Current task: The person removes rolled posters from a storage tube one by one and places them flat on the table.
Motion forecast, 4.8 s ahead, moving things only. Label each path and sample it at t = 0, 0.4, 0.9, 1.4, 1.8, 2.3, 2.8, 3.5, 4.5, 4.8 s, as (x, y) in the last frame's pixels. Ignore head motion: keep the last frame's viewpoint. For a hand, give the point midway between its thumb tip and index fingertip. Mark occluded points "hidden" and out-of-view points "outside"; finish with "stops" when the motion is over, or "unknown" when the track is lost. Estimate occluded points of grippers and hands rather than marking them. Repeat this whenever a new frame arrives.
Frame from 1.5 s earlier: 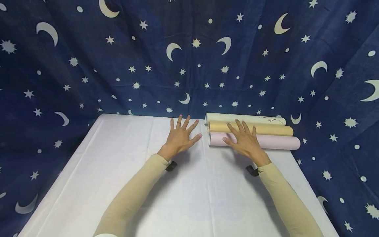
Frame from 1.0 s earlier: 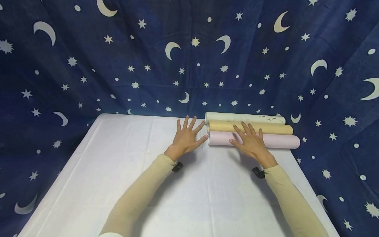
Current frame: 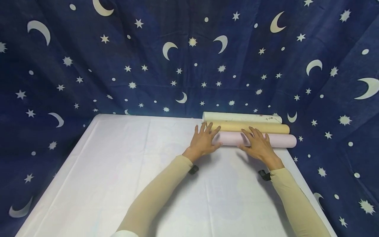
pink poster tube: (252, 140) (252, 140) (252, 140) (252, 141) (252, 142) (250, 142) (242, 140) (226, 141) (197, 147) (196, 148)
left hand: (223, 135) (227, 137) (231, 139) (227, 140) (227, 138) (223, 138) (211, 137) (192, 141) (166, 148) (166, 149)
right hand: (243, 138) (245, 139) (249, 141) (252, 142) (258, 143) (255, 142) (247, 141) (229, 142) (202, 148) (202, 149)

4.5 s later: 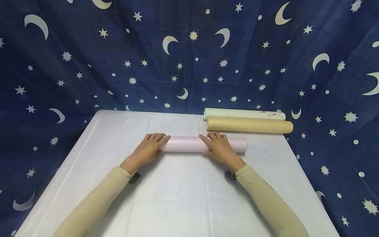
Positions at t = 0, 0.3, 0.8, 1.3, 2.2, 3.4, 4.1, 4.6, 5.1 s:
pink poster tube: (197, 144) (196, 145) (196, 145) (196, 145) (196, 144) (201, 144) (208, 144) (213, 144) (217, 143)
left hand: (166, 145) (166, 145) (155, 136) (144, 138) (147, 142) (145, 142) (142, 141) (140, 141) (138, 139)
right hand: (202, 145) (202, 146) (200, 144) (181, 143) (177, 144) (181, 144) (188, 144) (193, 144) (197, 143)

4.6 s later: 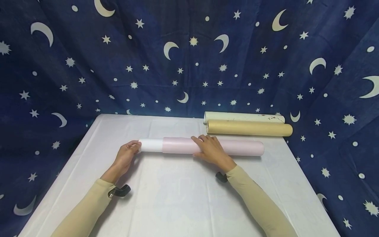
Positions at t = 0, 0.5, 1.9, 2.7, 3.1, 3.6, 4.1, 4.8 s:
pink poster tube: (213, 147) (217, 146) (229, 145) (237, 144) (241, 144) (250, 143) (253, 141) (253, 139)
white-backed poster with two photos: (152, 145) (153, 144) (156, 143) (158, 143) (158, 143) (151, 145) (151, 144) (158, 142)
left hand: (141, 144) (139, 142) (133, 141) (129, 141) (125, 140) (115, 140) (115, 139) (121, 135)
right hand: (193, 147) (198, 146) (209, 145) (217, 145) (222, 144) (231, 143) (236, 141) (234, 138)

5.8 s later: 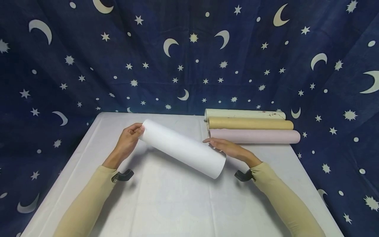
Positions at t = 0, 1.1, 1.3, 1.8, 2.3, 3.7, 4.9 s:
white-backed poster with two photos: (183, 149) (187, 134) (179, 132) (175, 134) (183, 135) (187, 141) (183, 147)
left hand: (146, 127) (152, 121) (162, 126) (165, 127) (168, 129) (167, 139) (159, 141)
right hand: (209, 143) (197, 137) (189, 138) (177, 147) (195, 131) (209, 140) (208, 143)

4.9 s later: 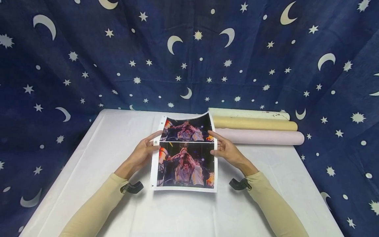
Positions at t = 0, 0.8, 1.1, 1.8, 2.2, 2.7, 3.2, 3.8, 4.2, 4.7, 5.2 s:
white-backed poster with two photos: (185, 146) (169, 138) (159, 135) (136, 132) (128, 133) (127, 133) (123, 134) stops
left hand: (162, 139) (146, 135) (136, 133) (114, 132) (106, 133) (102, 133) (101, 123) (117, 121) (134, 124) (158, 126) (183, 125)
right hand: (210, 142) (193, 139) (184, 135) (160, 132) (154, 133) (152, 132) (157, 127) (177, 128) (193, 129) (215, 129) (231, 127)

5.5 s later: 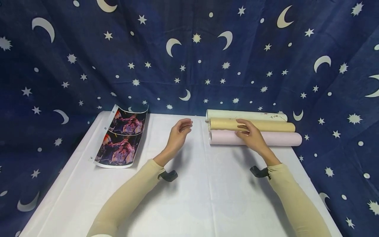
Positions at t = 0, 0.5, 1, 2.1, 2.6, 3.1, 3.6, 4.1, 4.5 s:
yellow poster tube: (252, 125) (252, 125) (252, 125) (254, 123) (257, 120) (257, 120) (258, 121) (253, 130) (244, 139)
left hand: (192, 124) (201, 119) (207, 119) (220, 112) (224, 109) (219, 110) (212, 114) (200, 126) (190, 137)
right hand: (238, 126) (241, 124) (239, 121) (243, 120) (248, 119) (245, 117) (242, 119) (233, 130) (223, 140)

